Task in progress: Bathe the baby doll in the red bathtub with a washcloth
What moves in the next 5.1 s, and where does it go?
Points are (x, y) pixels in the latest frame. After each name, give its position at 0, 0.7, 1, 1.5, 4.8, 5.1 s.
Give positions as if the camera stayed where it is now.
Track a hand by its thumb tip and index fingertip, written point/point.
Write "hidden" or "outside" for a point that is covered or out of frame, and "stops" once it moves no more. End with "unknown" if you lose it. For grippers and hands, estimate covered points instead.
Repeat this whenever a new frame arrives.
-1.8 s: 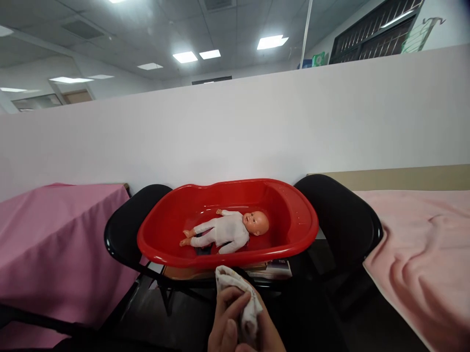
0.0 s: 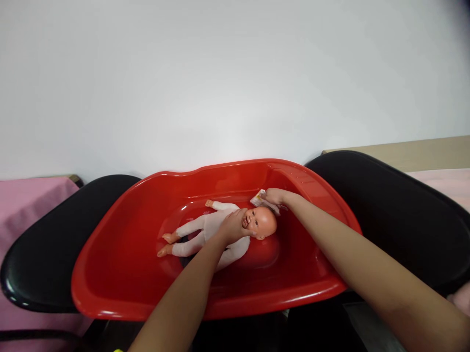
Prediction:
white patterned washcloth: (263, 200) (249, 201) (254, 205) (263, 186) (264, 233) (268, 233)
right hand: (252, 198)/(269, 207) (247, 202)/(253, 209) (252, 208)/(255, 211) (264, 174)/(266, 176) (268, 219)/(261, 216) (264, 216)/(269, 218)

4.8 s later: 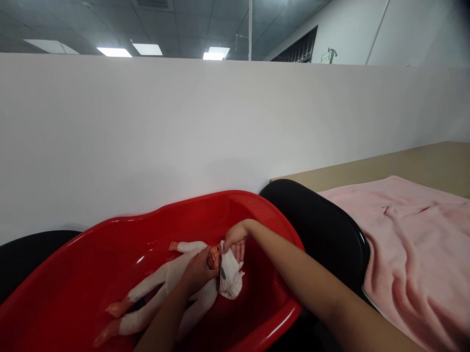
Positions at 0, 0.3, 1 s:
white patterned washcloth: (230, 273) (238, 271) (224, 284)
right hand: (232, 257)/(226, 254) (231, 252)/(237, 254) (218, 274)/(227, 275)

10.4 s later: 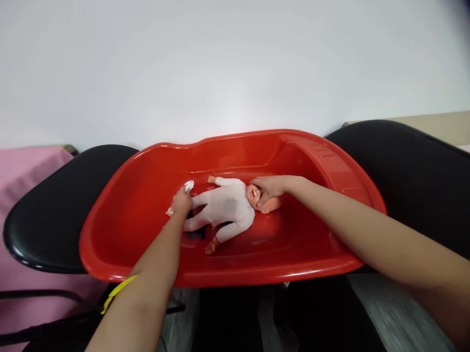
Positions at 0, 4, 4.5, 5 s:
white patterned washcloth: (182, 196) (224, 198) hidden hidden
left hand: (193, 184)/(192, 182) (229, 196)/(229, 188) unknown

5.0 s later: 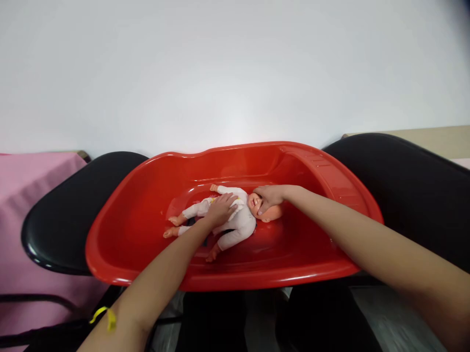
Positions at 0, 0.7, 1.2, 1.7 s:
white patterned washcloth: hidden hidden (226, 223) (188, 236)

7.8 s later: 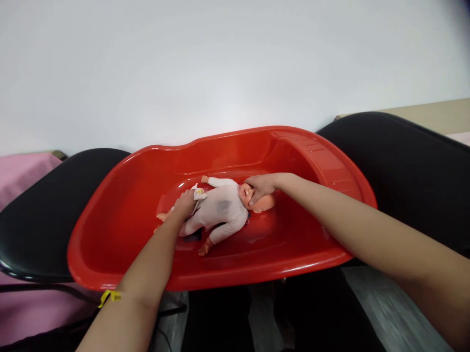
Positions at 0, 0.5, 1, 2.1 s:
white patterned washcloth: hidden (183, 188) (232, 203) (213, 225)

